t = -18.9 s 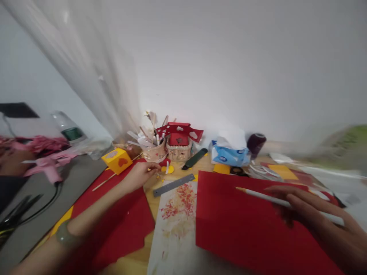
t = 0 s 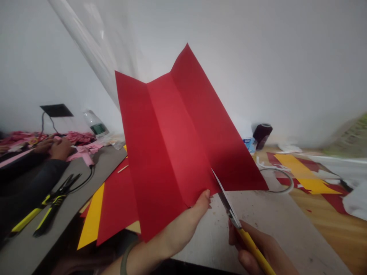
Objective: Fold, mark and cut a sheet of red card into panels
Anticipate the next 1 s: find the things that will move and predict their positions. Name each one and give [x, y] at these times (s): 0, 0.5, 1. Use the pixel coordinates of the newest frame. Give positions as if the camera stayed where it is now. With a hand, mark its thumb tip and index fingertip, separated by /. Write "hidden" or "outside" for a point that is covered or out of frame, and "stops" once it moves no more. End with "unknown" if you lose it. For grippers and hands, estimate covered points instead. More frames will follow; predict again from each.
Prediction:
red card sheet: [178, 137] [172, 127] [199, 129]
left hand: [202, 187]/[204, 200] [191, 175]/[192, 184] [200, 187]/[195, 205]

